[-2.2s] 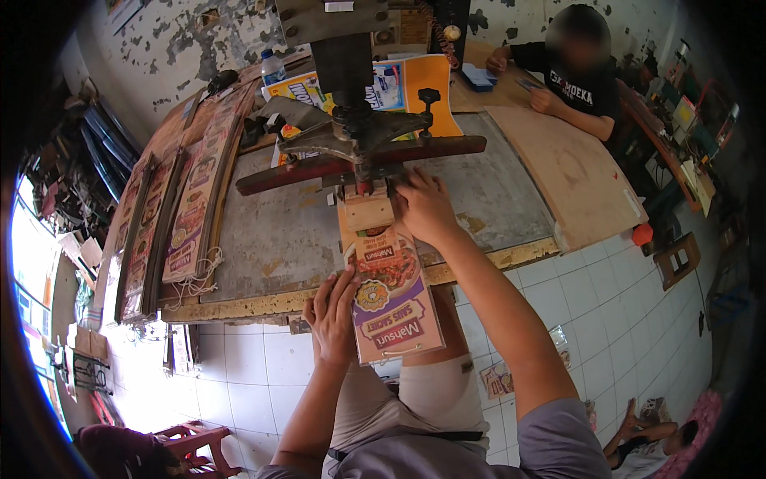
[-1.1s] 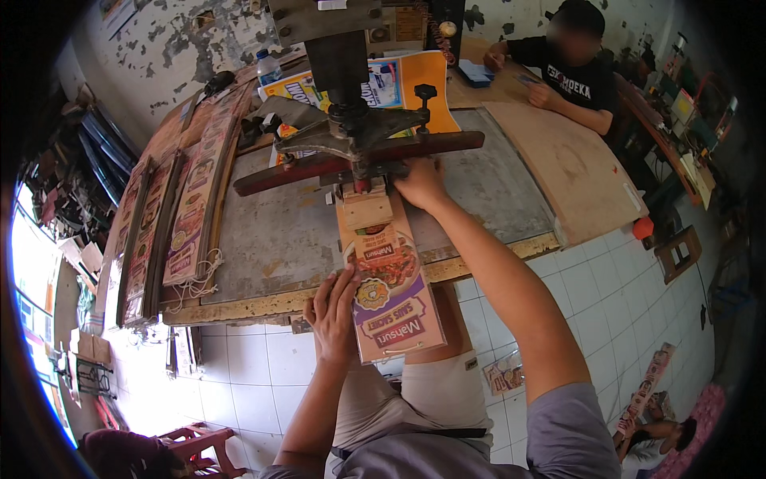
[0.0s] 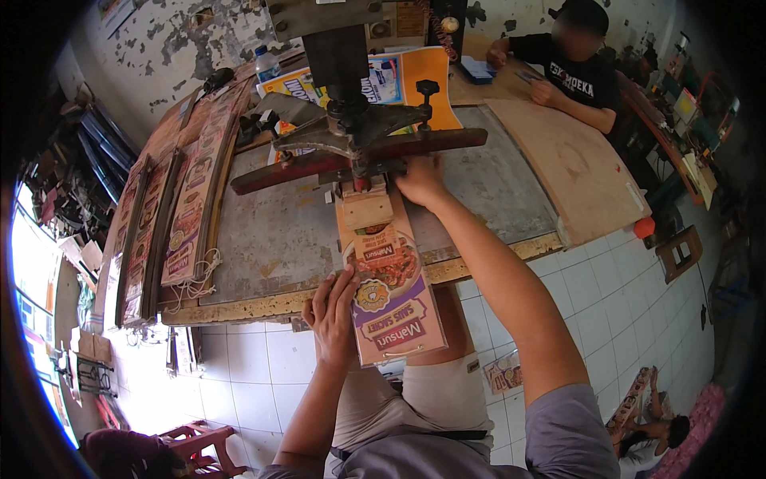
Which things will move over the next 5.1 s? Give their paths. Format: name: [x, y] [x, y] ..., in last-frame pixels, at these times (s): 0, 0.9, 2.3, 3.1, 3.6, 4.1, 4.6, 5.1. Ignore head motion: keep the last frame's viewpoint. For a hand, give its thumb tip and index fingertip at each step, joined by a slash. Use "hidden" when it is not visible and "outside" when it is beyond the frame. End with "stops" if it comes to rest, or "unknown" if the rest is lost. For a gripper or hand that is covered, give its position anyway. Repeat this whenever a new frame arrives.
small wooden block jig: [366, 210] [366, 210] [550, 156] [557, 128] stops
left hand: [359, 304]/[351, 278] [359, 303]/[353, 276] [272, 318]/[240, 305] [274, 303]/[238, 309] [273, 305]/[239, 308] unknown
right hand: [389, 173]/[393, 159] [413, 182]/[420, 168] [553, 171]/[554, 157] [561, 144]/[562, 135] [559, 146]/[559, 134] [560, 147]/[560, 134] [561, 148]/[561, 135] [566, 147]/[567, 138]

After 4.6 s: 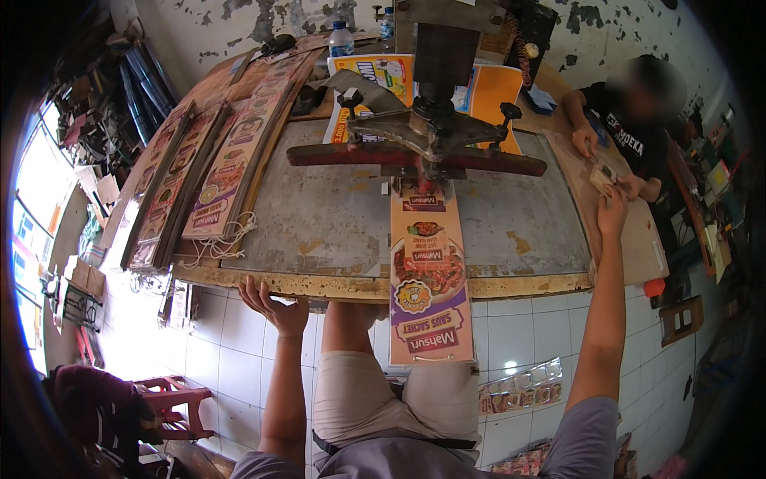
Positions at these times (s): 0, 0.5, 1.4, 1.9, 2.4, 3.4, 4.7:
right hand: [604, 196]/[606, 184] [608, 197]/[611, 188] [607, 196]/[610, 190] [608, 195]/[611, 191] [608, 195]/[611, 192] [608, 197]/[610, 192] [434, 368]/[448, 308]

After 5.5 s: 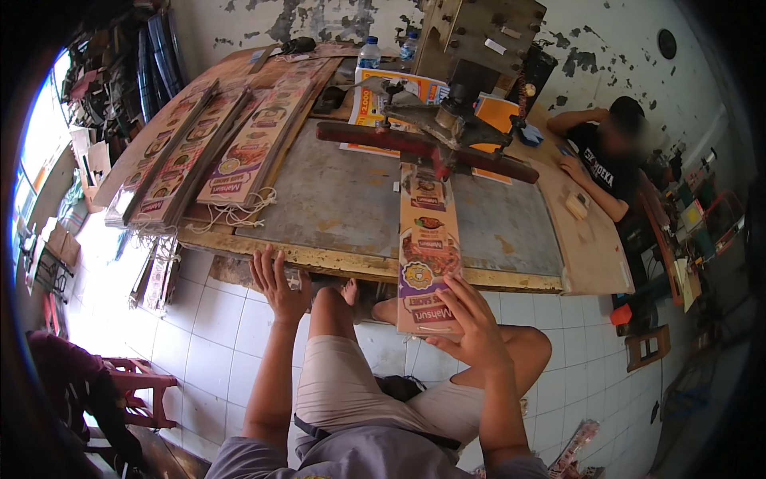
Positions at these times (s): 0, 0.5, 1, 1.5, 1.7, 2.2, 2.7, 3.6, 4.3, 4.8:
printed Mahsuri sachet hanger strip: [430, 249] [427, 239] [431, 244] [426, 251] [427, 255] [433, 242] [429, 223] [422, 221] stops
left hand: [297, 271]/[279, 251] [291, 266]/[279, 242] [364, 168]/[366, 155] [395, 142]/[394, 134] [395, 143]/[394, 135] [397, 140]/[396, 132] [396, 143]/[395, 134] [395, 258]/[395, 214] [401, 275]/[403, 228] [405, 267]/[404, 222]
right hand: [426, 340]/[442, 291] [424, 326]/[439, 279] [425, 332]/[442, 284] [425, 337]/[439, 288] [427, 337]/[440, 290] [436, 317]/[449, 271] [429, 288]/[443, 244] [429, 277]/[440, 236] [426, 282]/[441, 238] [435, 270]/[446, 225]

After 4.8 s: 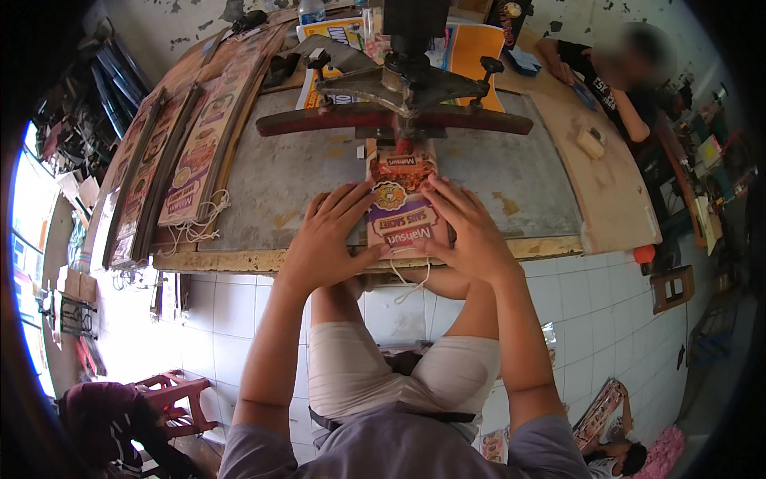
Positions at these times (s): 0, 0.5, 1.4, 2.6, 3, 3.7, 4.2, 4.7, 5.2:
left hand: [381, 248]/[372, 194] [385, 248]/[375, 193] [387, 249]/[374, 194] [387, 252]/[375, 193] [386, 252]/[374, 193] [386, 254]/[374, 196] [387, 253]/[373, 196] [386, 254]/[374, 195] [442, 291]/[446, 244]

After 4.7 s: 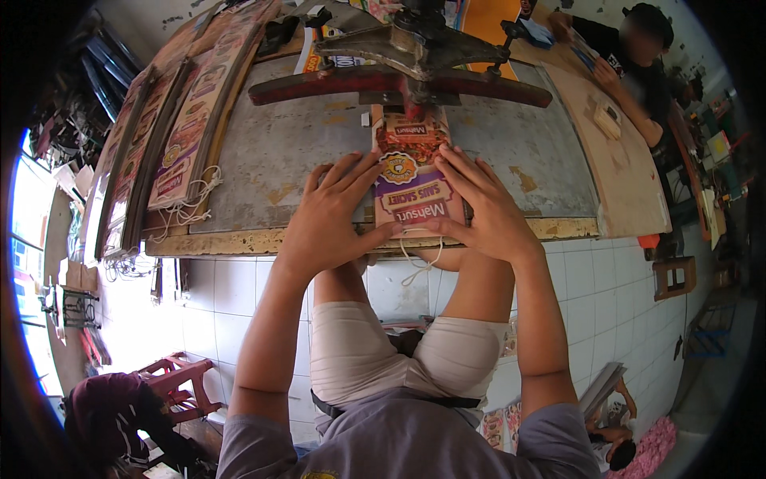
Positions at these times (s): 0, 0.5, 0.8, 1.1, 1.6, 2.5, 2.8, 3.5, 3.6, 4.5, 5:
printed Mahsuri sachet hanger strip: [412, 153] [409, 145] [410, 141] [413, 139] [408, 148] [391, 184] [390, 183] [393, 176] [393, 177] [442, 171] [433, 144]
small wooden block jig: [607, 121] [609, 118] [607, 118] [607, 120] [550, 177] [404, 140] [402, 141] [404, 137] [404, 139] [411, 139] [411, 139]
left hand: [391, 228]/[378, 163] [451, 268]/[456, 218] [457, 257]/[460, 215] [451, 256]/[456, 219] [451, 248]/[458, 211] [448, 245]/[457, 216] [446, 246]/[455, 217] [450, 247]/[458, 215] [449, 247]/[457, 215] [400, 223]/[407, 185] [370, 164]/[369, 119]

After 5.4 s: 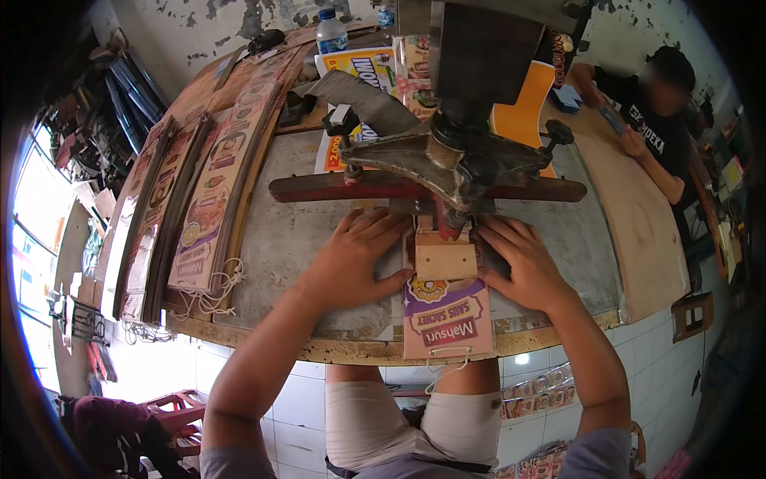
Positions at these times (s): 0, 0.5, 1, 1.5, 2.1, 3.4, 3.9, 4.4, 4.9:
printed Mahsuri sachet hanger strip: [445, 290] [440, 289] [443, 295] [446, 309] stops
small wooden block jig: [445, 256] [445, 256] [445, 256] [444, 255] [450, 302] [632, 189] stops
left hand: [405, 275]/[405, 221] [405, 273]/[404, 219] [405, 272]/[404, 220] [400, 270]/[402, 222] [416, 363]/[411, 312] [321, 331]/[277, 337] stops
right hand: [478, 275]/[482, 228] [478, 275]/[483, 226] [477, 273]/[482, 225] [473, 268]/[480, 231] [467, 323]/[477, 284] [633, 201]/[640, 190] stops

